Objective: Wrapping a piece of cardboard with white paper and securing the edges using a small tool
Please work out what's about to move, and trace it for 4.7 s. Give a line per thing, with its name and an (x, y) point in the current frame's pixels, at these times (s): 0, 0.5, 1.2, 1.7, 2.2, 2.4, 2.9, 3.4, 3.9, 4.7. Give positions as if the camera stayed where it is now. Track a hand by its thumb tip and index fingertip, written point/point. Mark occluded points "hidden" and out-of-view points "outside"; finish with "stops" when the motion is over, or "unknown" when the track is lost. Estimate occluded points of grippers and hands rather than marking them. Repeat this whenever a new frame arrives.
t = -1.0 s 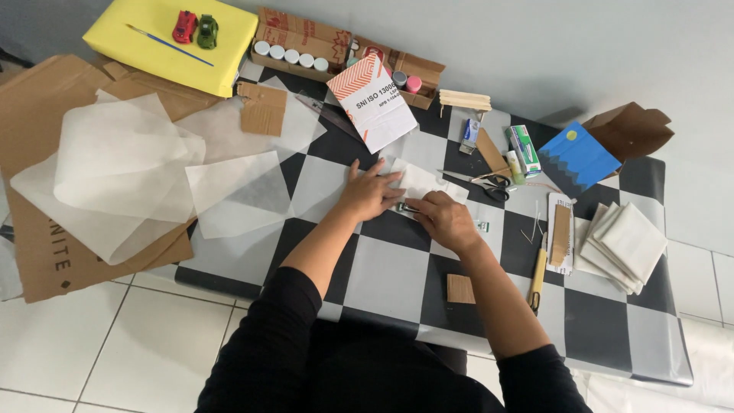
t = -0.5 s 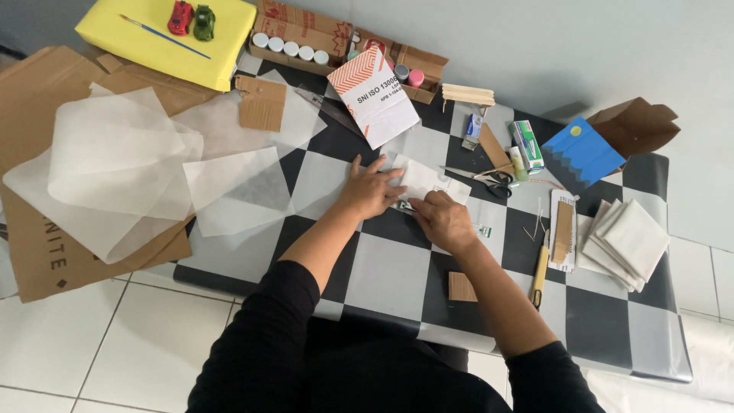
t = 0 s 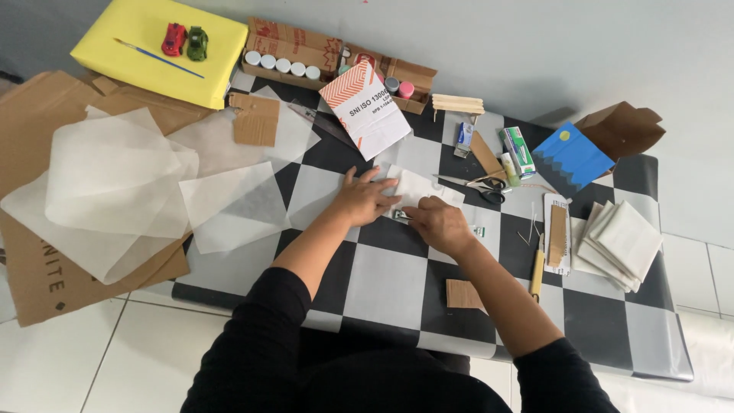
small metal stapler: (405, 216) (404, 217) (402, 216) (400, 211) (397, 213) (396, 214) (409, 207) (411, 206) (421, 179) (417, 182)
cardboard wrapped in white paper: (420, 193) (419, 194) (418, 191) (417, 190) (418, 189) (417, 188) (417, 191) (418, 192) (422, 207) (420, 208)
left hand: (390, 206)/(400, 201) (389, 208)/(399, 202) (389, 208)/(399, 201) (387, 210)/(397, 201) (383, 209)/(389, 208) (384, 208)/(393, 206) (381, 207)/(396, 200) (383, 205)/(398, 199) (414, 215)/(415, 196) (417, 220)/(414, 201)
right hand: (414, 220)/(409, 213) (412, 222)/(408, 211) (409, 222)/(405, 212) (407, 217)/(403, 207) (405, 218)/(401, 208) (407, 219)/(401, 211) (417, 215)/(412, 204) (412, 214)/(409, 201) (426, 187)/(422, 175) (424, 188)/(422, 178)

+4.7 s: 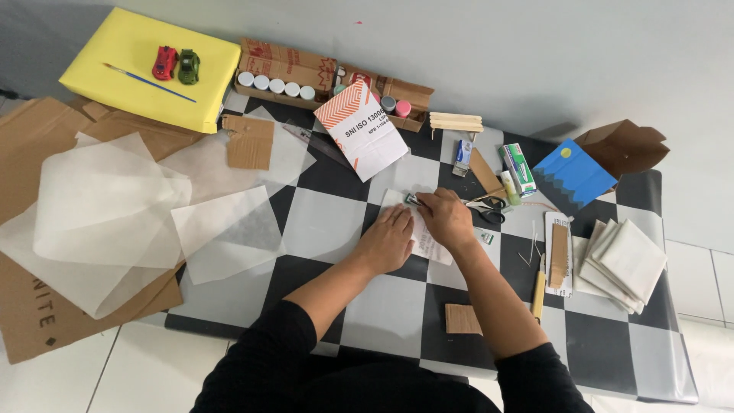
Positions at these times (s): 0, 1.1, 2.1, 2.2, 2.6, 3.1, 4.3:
small metal stapler: (415, 202) (411, 199) (410, 198) (411, 199) (424, 191) (409, 199) (455, 230)
cardboard wrapped in white paper: (419, 229) (419, 230) (419, 230) (419, 230) (420, 226) (418, 231) (400, 237)
left hand: (415, 242)/(412, 221) (414, 241)/(412, 220) (414, 240)/(413, 219) (415, 240)/(413, 219) (415, 240)/(413, 219) (415, 240)/(414, 220) (435, 261)/(442, 233)
right hand: (423, 208)/(420, 198) (417, 207)/(416, 197) (417, 204)/(415, 196) (419, 206)/(417, 198) (429, 199)/(427, 186) (414, 207)/(414, 198) (461, 239)/(460, 226)

